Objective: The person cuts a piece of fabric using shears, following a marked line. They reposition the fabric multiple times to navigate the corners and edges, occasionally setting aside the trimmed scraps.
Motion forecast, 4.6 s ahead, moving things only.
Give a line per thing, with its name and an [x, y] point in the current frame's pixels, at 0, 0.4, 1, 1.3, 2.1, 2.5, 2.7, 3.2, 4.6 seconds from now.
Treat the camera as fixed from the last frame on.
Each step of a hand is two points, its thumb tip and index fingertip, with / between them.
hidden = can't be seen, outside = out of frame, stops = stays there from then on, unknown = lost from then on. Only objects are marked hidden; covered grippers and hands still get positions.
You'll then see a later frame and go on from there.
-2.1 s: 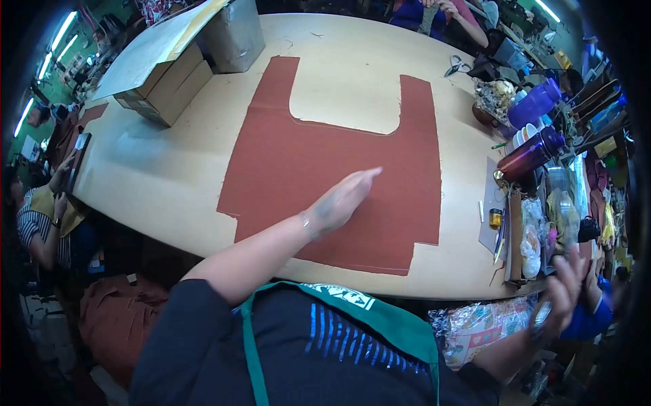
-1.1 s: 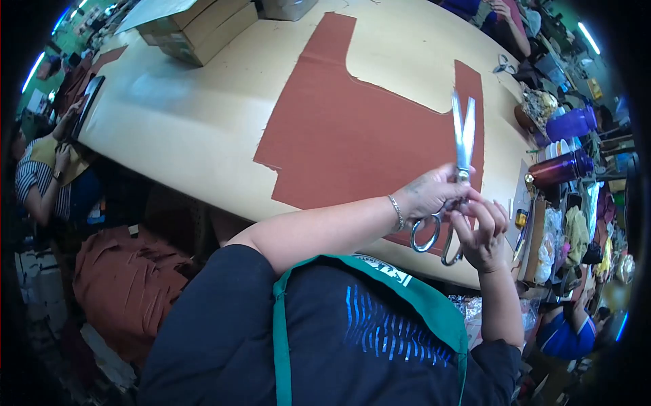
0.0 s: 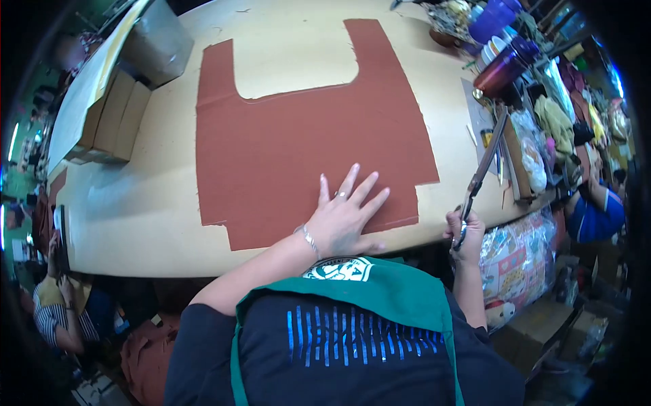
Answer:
large metal tailor's shears: [475, 185] [456, 207] [454, 207] [458, 198] [480, 201] [461, 234] [447, 228] [437, 247] [435, 242]
rust-brown fabric piece: [310, 157] [306, 135] [295, 111] [302, 124] [370, 127] [329, 141] [322, 149] [334, 150] [314, 161]
left hand: [383, 247]/[384, 194] [378, 224]/[377, 173] [266, 127]/[247, 104] [276, 153]/[256, 116] [370, 155]/[367, 126] [245, 162]/[219, 145] [286, 212]/[263, 168] [391, 263]/[399, 218] [393, 272]/[407, 207]
right hand: [448, 210]/[453, 218] [445, 246]/[435, 242] [440, 247]/[437, 254] [455, 242]/[436, 234] [469, 234]/[461, 239] [451, 266]/[443, 265] [441, 260]/[435, 259] [431, 276]/[426, 280] [437, 276]/[431, 284]

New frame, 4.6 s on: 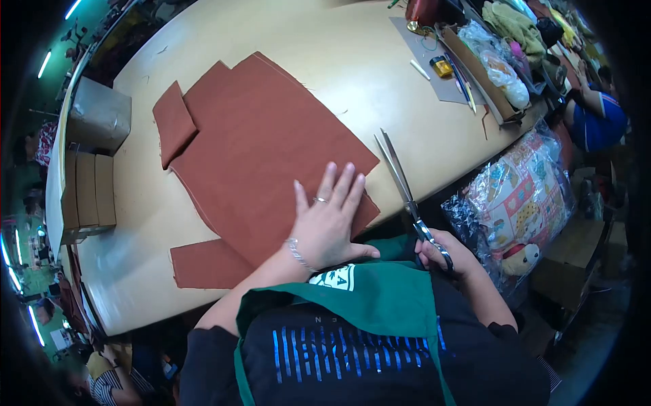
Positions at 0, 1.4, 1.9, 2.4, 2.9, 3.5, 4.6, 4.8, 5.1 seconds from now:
large metal tailor's shears: [410, 205] [395, 203] [397, 207] [395, 206] [387, 196] [388, 203] [386, 197] [386, 200] [387, 204]
rust-brown fabric piece: [267, 162] [284, 165] [284, 164] [281, 166] [281, 172] [280, 175] [285, 179] stops
left hand: [368, 253]/[357, 178] [335, 267]/[363, 238] [334, 268]/[362, 239] [331, 269]/[361, 243] [331, 280]/[359, 253] [330, 280]/[357, 254] [331, 296]/[356, 271] stops
right hand: [420, 245]/[422, 253] [403, 238]/[409, 250] [399, 242]/[412, 256] [400, 242]/[409, 255] [396, 226]/[398, 244] [391, 236]/[398, 249] [392, 223]/[392, 244] [390, 226]/[394, 250] [389, 231]/[397, 254]

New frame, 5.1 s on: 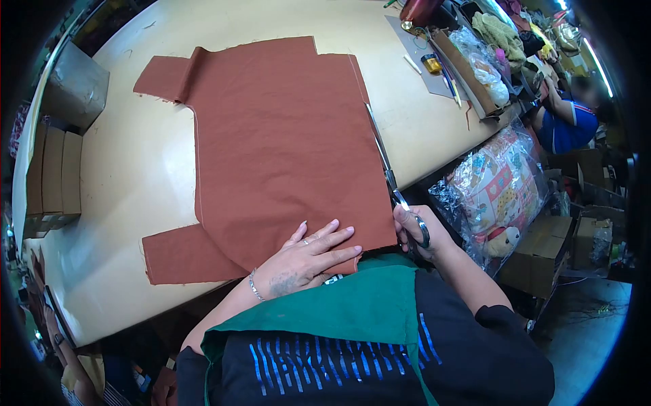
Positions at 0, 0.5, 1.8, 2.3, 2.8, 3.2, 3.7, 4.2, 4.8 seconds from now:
large metal tailor's shears: [391, 180] [392, 184] [396, 181] [396, 170] [395, 172] [397, 178] [393, 154] stops
rust-brown fabric piece: [285, 154] [285, 154] hidden [292, 170] [291, 173] [290, 174] [284, 176] stops
right hand: [397, 205]/[399, 232] [390, 211]/[396, 235] [393, 203]/[388, 229] [405, 182]/[382, 212] [397, 189]/[389, 218] [394, 196]/[392, 223] [399, 160]/[383, 191] [396, 170]/[382, 194] [394, 168]/[388, 195]

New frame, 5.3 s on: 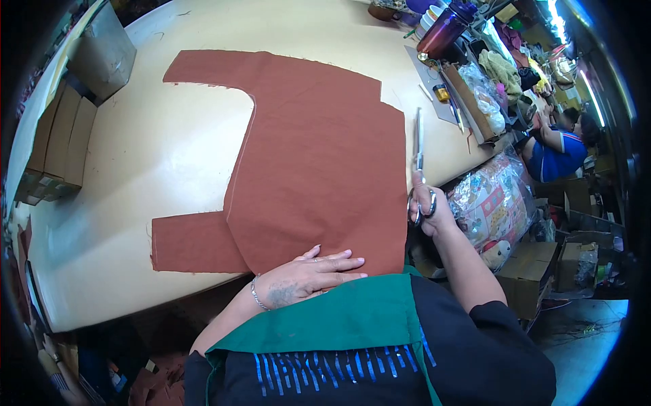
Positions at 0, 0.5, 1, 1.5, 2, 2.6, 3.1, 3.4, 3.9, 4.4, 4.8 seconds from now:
large metal tailor's shears: [419, 164] [360, 78] [357, 179] [432, 125] [425, 158] [413, 198] [432, 229] [431, 234] [417, 218] stops
rust-brown fabric piece: [318, 170] [308, 155] [244, 154] [254, 197] [256, 180] [266, 160] [272, 189] [284, 189] [286, 192] [291, 193] [294, 193]
left hand: [341, 303]/[361, 275] [214, 248]/[211, 241] [116, 127]/[107, 118] [222, 263]/[188, 232] [282, 74]/[272, 59] [363, 193]/[340, 137] [344, 239]/[349, 190] [354, 222]/[362, 192] [354, 231]/[367, 200] unknown
right hand: [417, 171]/[411, 195] [371, 101]/[382, 96] [386, 207]/[397, 197] [433, 156]/[445, 157] [426, 192]/[441, 192] [425, 226]/[424, 234] [443, 258]/[443, 264] [448, 262]/[447, 271] [431, 244]/[430, 258] stops

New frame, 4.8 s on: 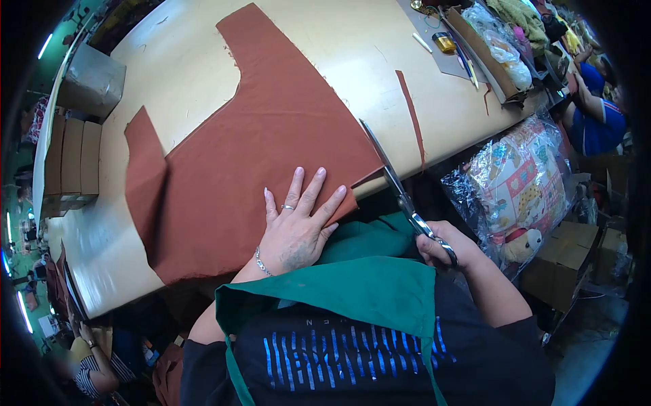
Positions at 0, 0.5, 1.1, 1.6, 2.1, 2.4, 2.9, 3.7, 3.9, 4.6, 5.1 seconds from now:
large metal tailor's shears: [404, 203] [403, 200] [402, 194] [402, 192] [406, 197] [395, 178] [398, 186] [403, 188] [405, 189] [407, 193] [399, 175]
rust-brown fabric piece: [249, 183] [257, 185] [265, 186] [269, 187] [274, 189] [279, 192] [281, 193] [283, 195] stops
left hand: [327, 227]/[340, 191] [333, 237]/[346, 201] [336, 244]/[350, 207] unknown
right hand: [414, 241]/[422, 251] [410, 238]/[421, 251] [411, 231]/[419, 247] [406, 227]/[416, 244] [406, 232]/[417, 248] [404, 205]/[407, 229] [405, 219]/[409, 236] unknown

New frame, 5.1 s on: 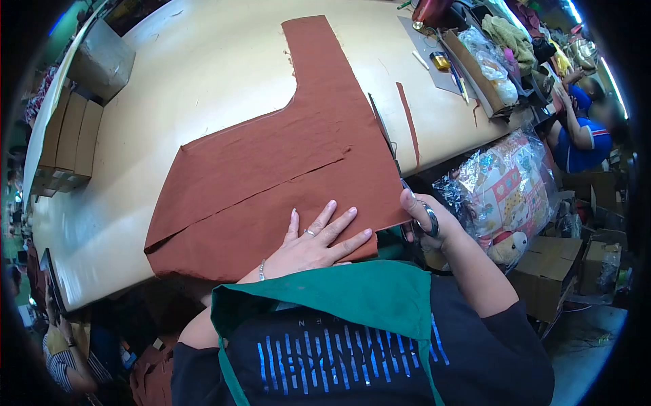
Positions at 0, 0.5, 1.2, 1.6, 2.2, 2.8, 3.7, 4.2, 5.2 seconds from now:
large metal tailor's shears: [399, 171] [399, 173] [401, 182] [392, 164] [398, 173] [399, 176] [398, 163] [400, 161] [398, 146]
rust-brown fabric piece: [292, 188] [292, 189] [291, 191] [291, 193] [292, 195] [294, 200] [297, 207] [300, 212] [306, 221]
right hand: [403, 190]/[401, 219] [402, 196]/[405, 224] [399, 203]/[404, 231] [399, 173]/[389, 205] [406, 191]/[399, 222] [395, 189]/[389, 216] [401, 176]/[398, 212] [407, 171]/[388, 200] [398, 154]/[385, 182]

